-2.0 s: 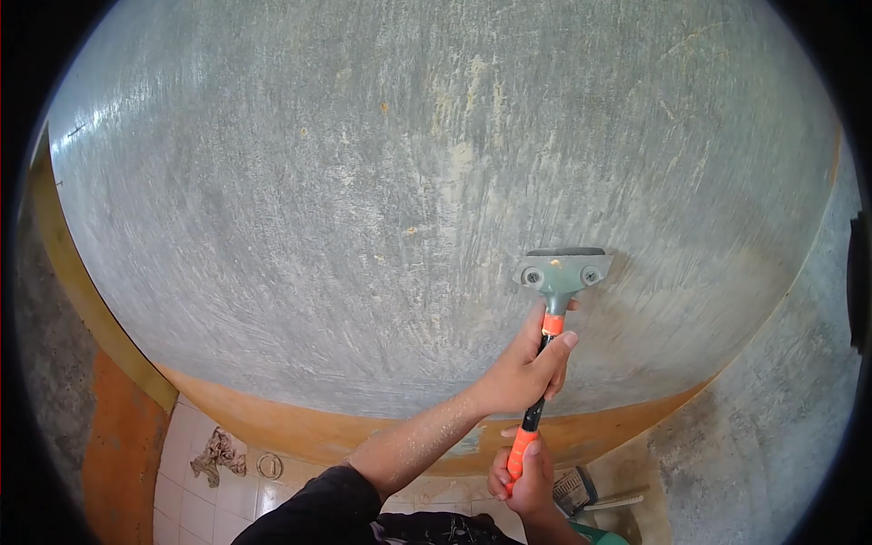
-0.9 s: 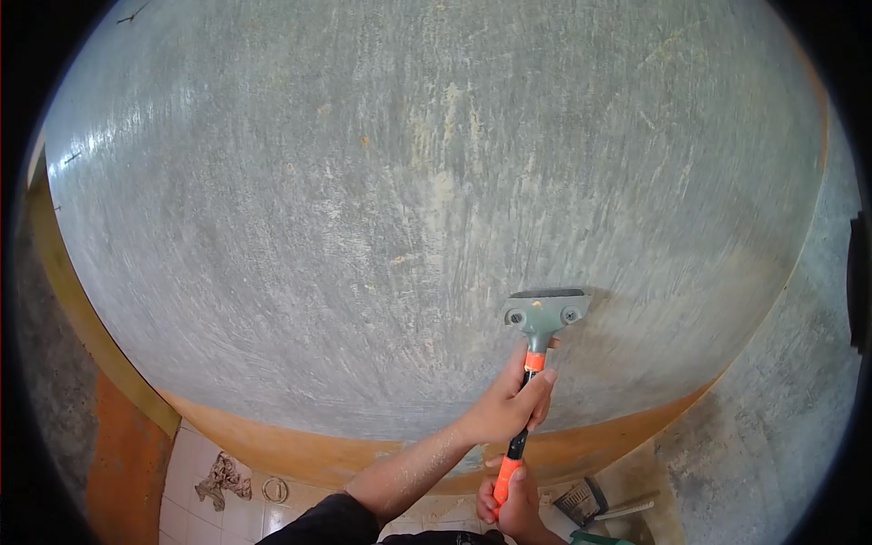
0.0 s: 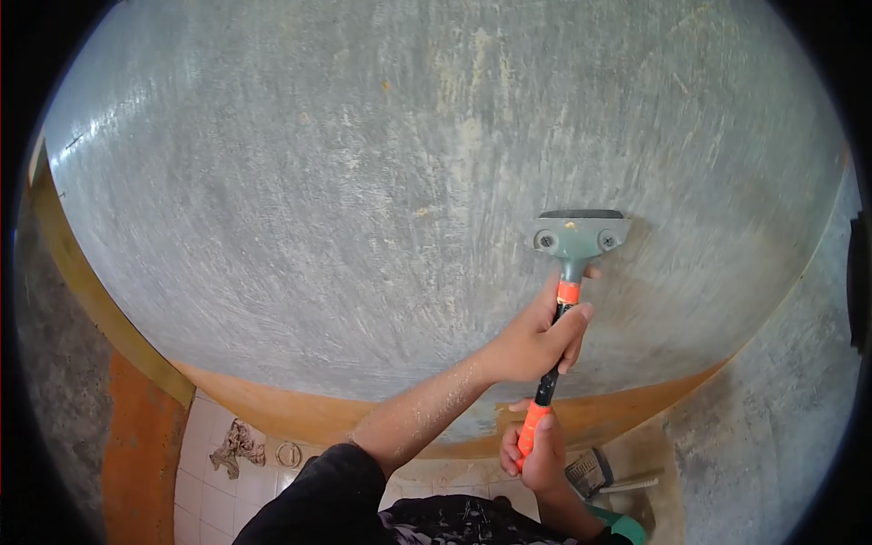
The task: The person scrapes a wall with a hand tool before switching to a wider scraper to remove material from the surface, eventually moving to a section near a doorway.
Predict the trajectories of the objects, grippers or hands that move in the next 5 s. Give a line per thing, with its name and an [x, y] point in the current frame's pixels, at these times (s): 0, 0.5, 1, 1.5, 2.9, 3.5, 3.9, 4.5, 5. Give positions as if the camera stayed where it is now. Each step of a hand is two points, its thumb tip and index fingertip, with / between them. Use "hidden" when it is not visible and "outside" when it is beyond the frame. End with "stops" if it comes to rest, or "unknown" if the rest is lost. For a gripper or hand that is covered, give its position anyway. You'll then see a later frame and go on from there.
wall scraper with orange and black handle: [557, 338] [502, 379] [471, 336] [466, 343] [476, 334] [476, 410] [490, 366] [474, 338] [470, 328]
left hand: [587, 310]/[594, 277] [519, 349]/[524, 324] [488, 298]/[489, 257] [483, 309]/[492, 269] [490, 299]/[501, 264] [490, 382]/[492, 363] [507, 334]/[493, 326] [489, 299]/[480, 247] [485, 296]/[482, 248]
right hand: [552, 416]/[513, 412] [504, 441]/[480, 435] [470, 420]/[453, 404] [467, 425]/[454, 405] [488, 407]/[467, 398] [487, 446]/[465, 453] [515, 435]/[475, 435] [499, 435]/[457, 418] [490, 427]/[451, 411]

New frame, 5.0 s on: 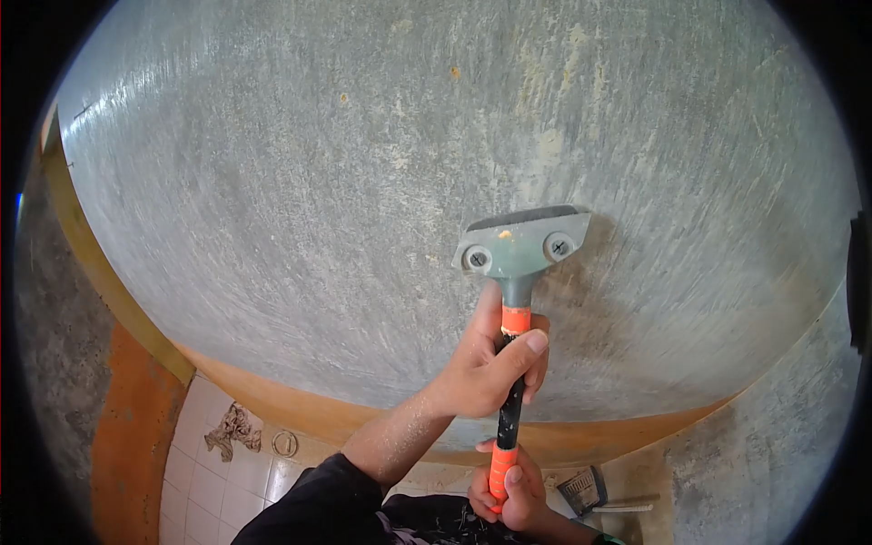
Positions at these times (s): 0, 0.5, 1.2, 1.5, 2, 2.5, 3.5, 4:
wall scraper with orange and black handle: [514, 365] [505, 418] [501, 432] [477, 397] [450, 403] [452, 403] [443, 403] [368, 401]
left hand: [540, 336]/[538, 278] [521, 396]/[511, 358] [510, 402]/[507, 374] [495, 359]/[492, 321] [474, 376]/[494, 335] [472, 388]/[496, 353] [464, 383]/[487, 351] [363, 374]/[381, 358]
right hand: [520, 468]/[477, 445] [517, 482]/[489, 474] [520, 488]/[493, 488] [498, 481]/[459, 474] [446, 486]/[407, 467] [447, 482]/[404, 470] [436, 479]/[398, 464] [382, 470]/[366, 459]

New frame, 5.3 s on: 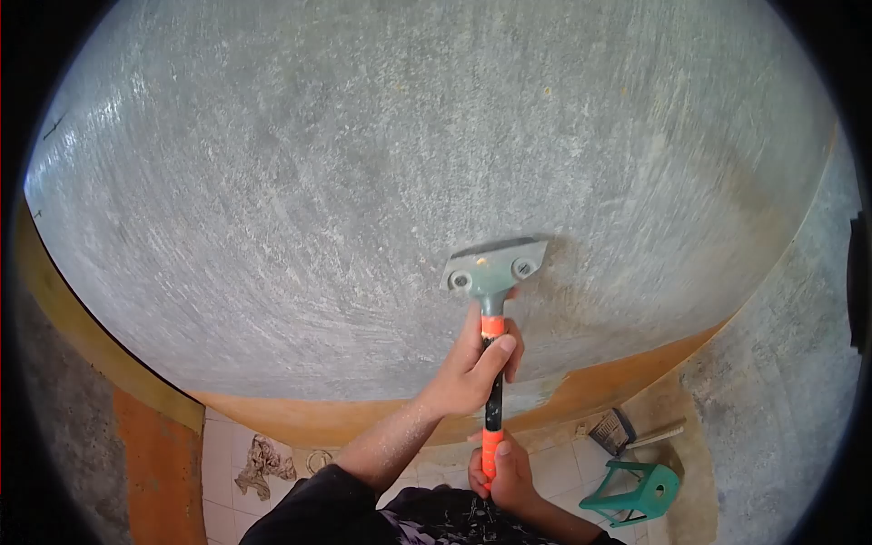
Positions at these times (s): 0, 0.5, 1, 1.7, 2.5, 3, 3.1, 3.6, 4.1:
wall scraper with orange and black handle: [493, 368] [497, 367] [497, 366] [471, 400] [402, 402] [324, 422] [315, 418] [307, 414] [232, 380]
left hand: [511, 338]/[511, 293] [514, 338]/[511, 291] [514, 338]/[516, 296] [475, 379]/[456, 350] [403, 379]/[397, 346] [321, 409]/[322, 387] [311, 401]/[311, 376] [296, 393]/[303, 372] [213, 347]/[234, 328]
right hand: [504, 441]/[471, 440] [505, 437]/[476, 437] [507, 438]/[478, 436] [492, 449]/[468, 457] [431, 453]/[407, 463] [350, 461]/[333, 464] [340, 460]/[320, 464] [331, 455]/[320, 463] [268, 439]/[257, 445]

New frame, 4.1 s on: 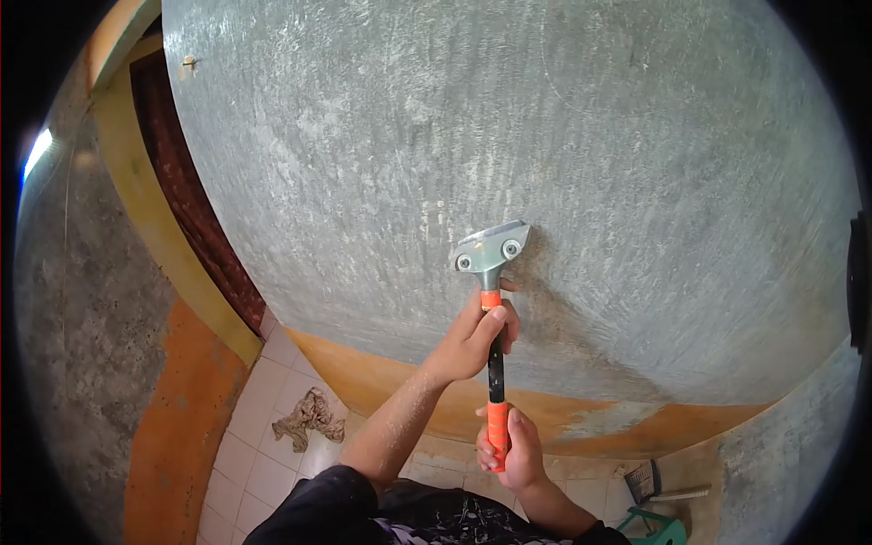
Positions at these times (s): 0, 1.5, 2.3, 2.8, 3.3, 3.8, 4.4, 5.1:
wall scraper with orange and black handle: [495, 342] [432, 338] [442, 298] [454, 298] [458, 317] [458, 312] [470, 334] [474, 366]
left hand: [501, 304]/[513, 290] [441, 320]/[457, 304] [451, 265]/[472, 251] [461, 271]/[477, 253] [466, 298]/[483, 283] [470, 290]/[485, 274] [480, 318]/[494, 301] [486, 354]/[498, 339]
right hand: [517, 408]/[481, 414] [423, 399]/[395, 399] [438, 373]/[407, 373] [447, 370]/[418, 370] [446, 389]/[420, 387] [450, 380]/[422, 378] [460, 390]/[438, 387] [467, 412]/[445, 410]

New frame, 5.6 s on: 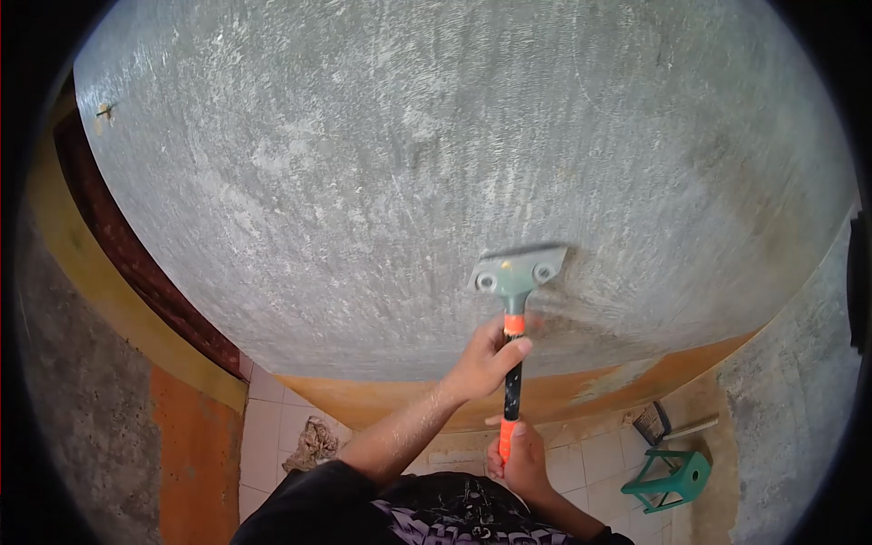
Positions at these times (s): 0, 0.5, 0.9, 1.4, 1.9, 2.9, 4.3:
wall scraper with orange and black handle: [514, 361] [514, 351] [518, 343] [518, 331] [512, 368] [506, 379] [529, 371]
left hand: [528, 343]/[533, 330] [529, 331]/[536, 311] [533, 321]/[539, 297] [532, 292]/[545, 306] [524, 343]/[542, 349] [521, 355]/[540, 353] [541, 327]/[536, 360]
right hand: [522, 423]/[489, 424] [519, 417]/[488, 419] [524, 418]/[492, 419] [523, 415]/[492, 410] [515, 432]/[493, 429] [504, 437]/[481, 431] [545, 451]/[512, 425]

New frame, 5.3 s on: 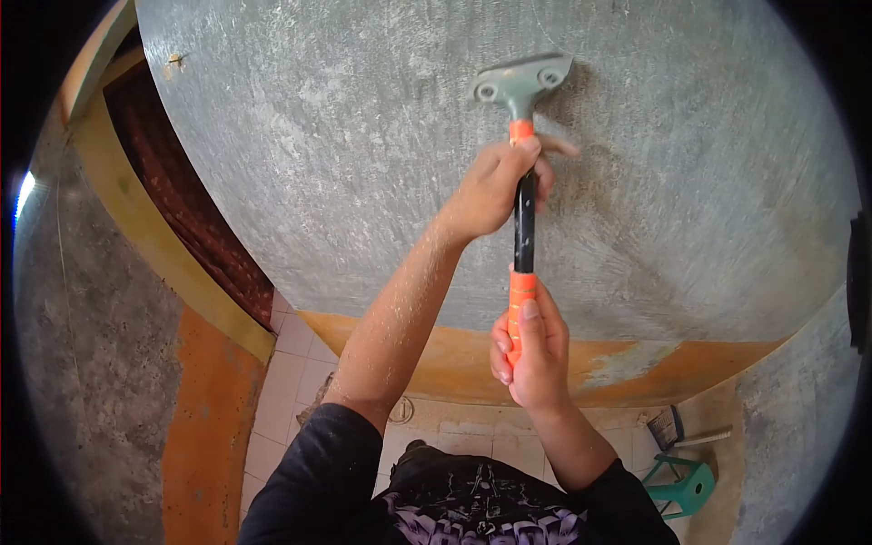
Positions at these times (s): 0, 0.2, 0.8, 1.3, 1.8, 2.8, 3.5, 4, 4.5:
wall scraper with orange and black handle: [525, 204] [515, 299] [508, 309] [465, 352] [409, 352] [419, 358] [429, 360] [423, 361] [417, 359]
left hand: [533, 144]/[546, 193] [520, 269]/[527, 301] [514, 279]/[526, 270] [451, 330]/[460, 327] [397, 331]/[408, 333] [410, 337]/[419, 346] [418, 340]/[428, 348] [417, 342]/[423, 351] [408, 337]/[416, 347]
right hand: [535, 300]/[509, 273] [511, 358]/[494, 351] [509, 367]/[494, 363] [493, 391]/[495, 386] [433, 383]/[440, 377] [441, 396]/[448, 393] [449, 394]/[456, 393] [439, 400]/[446, 400] [435, 395]/[443, 395]

